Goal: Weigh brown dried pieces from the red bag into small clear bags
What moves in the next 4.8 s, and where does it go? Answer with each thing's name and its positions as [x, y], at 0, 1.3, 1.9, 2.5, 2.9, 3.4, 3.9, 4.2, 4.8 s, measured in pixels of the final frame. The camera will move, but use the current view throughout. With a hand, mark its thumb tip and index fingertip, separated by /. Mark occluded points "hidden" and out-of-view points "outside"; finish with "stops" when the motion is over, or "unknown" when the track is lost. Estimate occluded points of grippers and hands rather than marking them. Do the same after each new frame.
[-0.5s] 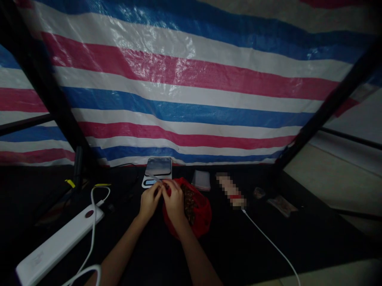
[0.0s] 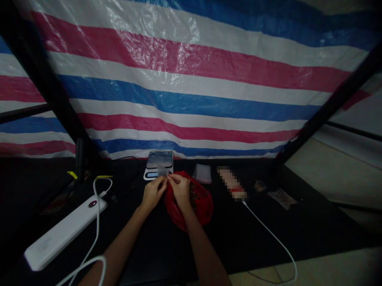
small clear zip bag: [163, 172] [167, 180] [165, 180] [159, 178] [160, 177] [158, 178] [158, 179] [159, 179] [162, 159]
small clear plastic scoop cup: [260, 186] [260, 186] [260, 186] [245, 176] [236, 170] [170, 167] [164, 173] [174, 170] [196, 188]
left hand: [166, 182]/[167, 184] [169, 187]/[173, 174] [170, 185]/[168, 171] [167, 180]/[162, 170] [166, 180]/[161, 171] [163, 182]/[159, 173] [166, 183]/[161, 174] [165, 182]/[162, 172] [167, 164]/[164, 152]
right hand: [169, 177]/[166, 176] [172, 178]/[170, 177] [176, 175]/[173, 172] unknown

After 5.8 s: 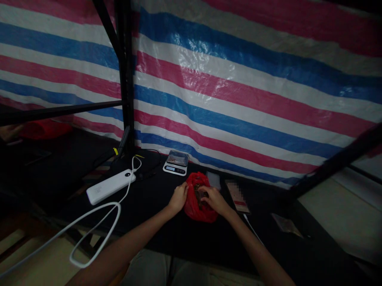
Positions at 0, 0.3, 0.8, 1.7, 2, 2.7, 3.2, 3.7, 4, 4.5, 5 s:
small clear zip bag: [177, 159] [177, 159] [181, 158] [186, 163] [186, 167] [186, 162] [181, 158] [178, 159] [178, 159] [180, 160] [181, 158]
small clear plastic scoop cup: [202, 193] [203, 194] [209, 191] [202, 163] [195, 163] [203, 167] [210, 192] [203, 195] [202, 194] [205, 187] [206, 186]
left hand: [188, 186]/[191, 190] [188, 186]/[190, 190] [179, 162]/[180, 154] [188, 171]/[191, 163] [190, 174]/[193, 168] [189, 170]/[192, 163] [187, 166]/[187, 153] [189, 209]/[186, 211] [188, 191]/[188, 195] [184, 165]/[182, 156] [185, 165]/[185, 158]
right hand: [203, 197]/[198, 191] [201, 198]/[198, 190] [205, 196]/[204, 187] [201, 168]/[201, 160] [197, 168]/[193, 161] [207, 171]/[202, 165] [212, 197]/[208, 188] [206, 201]/[200, 194] [201, 199]/[198, 192] [202, 191]/[202, 183] [204, 192]/[204, 183]

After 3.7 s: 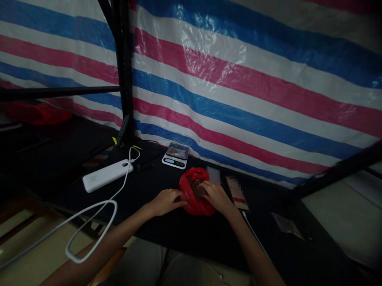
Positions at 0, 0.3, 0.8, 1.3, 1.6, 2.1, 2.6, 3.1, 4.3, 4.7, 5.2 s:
small clear zip bag: [177, 151] [177, 151] [179, 152] [181, 150] [185, 154] [186, 160] [185, 159] [179, 148] stops
small clear plastic scoop cup: [201, 190] [200, 189] [204, 182] [205, 182] [204, 160] [194, 158] [196, 158] [205, 175] [196, 183] [200, 184] [201, 184]
left hand: [186, 203]/[182, 204] [185, 185]/[186, 189] [183, 158]/[182, 149] [184, 158]/[185, 151] [188, 163]/[191, 156] [189, 169]/[192, 163] [188, 168]/[191, 161] [178, 153]/[181, 147] [185, 176]/[188, 177] [186, 177]/[188, 181] [176, 154]/[174, 150]
right hand: [204, 195]/[199, 188] [199, 193]/[196, 187] [200, 185]/[201, 177] [202, 186]/[203, 177] [203, 164]/[203, 157] [198, 161]/[193, 155] [202, 163]/[196, 156] [208, 178]/[204, 171] [195, 187]/[192, 180] [196, 187]/[197, 179] [198, 186]/[200, 178]

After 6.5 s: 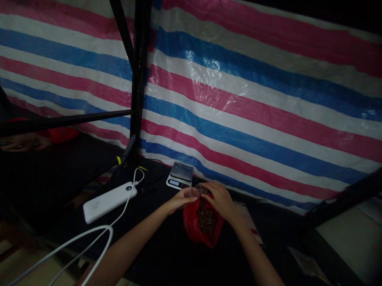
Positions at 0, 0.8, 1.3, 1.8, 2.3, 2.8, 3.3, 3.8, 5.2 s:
small clear zip bag: [192, 193] [189, 191] [185, 167] [189, 171] [185, 171] [185, 171] [185, 171] [185, 172] [192, 198]
small clear plastic scoop cup: [202, 189] [209, 193] [207, 210] [213, 206] [204, 213] [205, 216] [207, 211] [210, 210] [204, 197]
left hand: [197, 199]/[199, 192] [194, 198]/[197, 189] [190, 171]/[189, 163] [194, 172]/[191, 165] [193, 216]/[191, 209] [193, 208]/[198, 205] [186, 208]/[189, 206] [189, 175]/[190, 164] [199, 207]/[201, 198]
right hand: [204, 194]/[200, 184] [209, 198]/[208, 187] [208, 215]/[205, 204] [215, 212]/[212, 203] [209, 215]/[201, 207] [203, 220]/[200, 210] [206, 217]/[205, 207] [210, 215]/[209, 204] [208, 200]/[202, 191]

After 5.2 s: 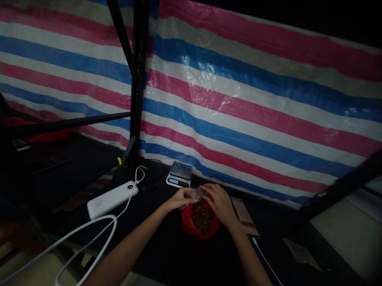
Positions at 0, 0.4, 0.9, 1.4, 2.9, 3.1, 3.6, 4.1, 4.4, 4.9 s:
small clear zip bag: [191, 195] [191, 195] [192, 196] [188, 191] [183, 171] stops
small clear plastic scoop cup: [202, 193] [203, 194] [201, 194] [223, 195] [225, 199] [225, 199] [222, 199] [207, 205] [203, 206] [200, 208]
left hand: [197, 202]/[199, 194] [197, 202]/[199, 194] [197, 202]/[199, 197] [193, 194]/[195, 187] [163, 171]/[166, 170] [166, 172]/[168, 171] [167, 173]/[170, 172] [190, 200]/[184, 203] [191, 196]/[190, 200] [191, 192]/[191, 198]
right hand: [206, 196]/[200, 187] [206, 198]/[201, 190] [205, 198]/[197, 190] [220, 197]/[223, 190] [221, 197]/[226, 192] [221, 197]/[228, 191] [219, 197]/[223, 191] [208, 209]/[206, 198] [204, 209]/[200, 199] [199, 211]/[196, 202]

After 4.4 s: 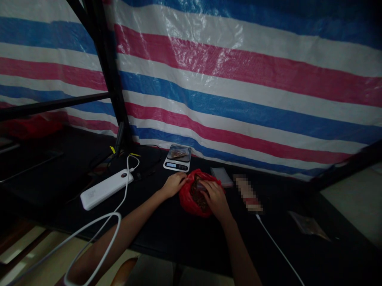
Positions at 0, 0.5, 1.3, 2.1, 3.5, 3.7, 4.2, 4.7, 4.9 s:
small clear zip bag: [179, 153] [179, 153] [182, 152] [183, 163] [180, 149] [183, 149] [179, 152] stops
small clear plastic scoop cup: [201, 188] [199, 190] [204, 183] [189, 157] [209, 172] [208, 179] [216, 166] [203, 165] [202, 165]
left hand: [189, 178]/[188, 182] [189, 175]/[190, 180] [188, 157]/[188, 149] [189, 168]/[191, 163] [184, 152]/[185, 145] [184, 152]/[185, 146] [154, 153]/[155, 149] [157, 156]/[162, 155] [158, 156]/[163, 156]
right hand: [203, 190]/[198, 181] [198, 193]/[195, 184] [204, 188]/[204, 179] [192, 160]/[189, 153] [208, 173]/[209, 164] [207, 185]/[208, 175] [213, 168]/[216, 161] [202, 170]/[202, 161] [201, 164]/[204, 151]

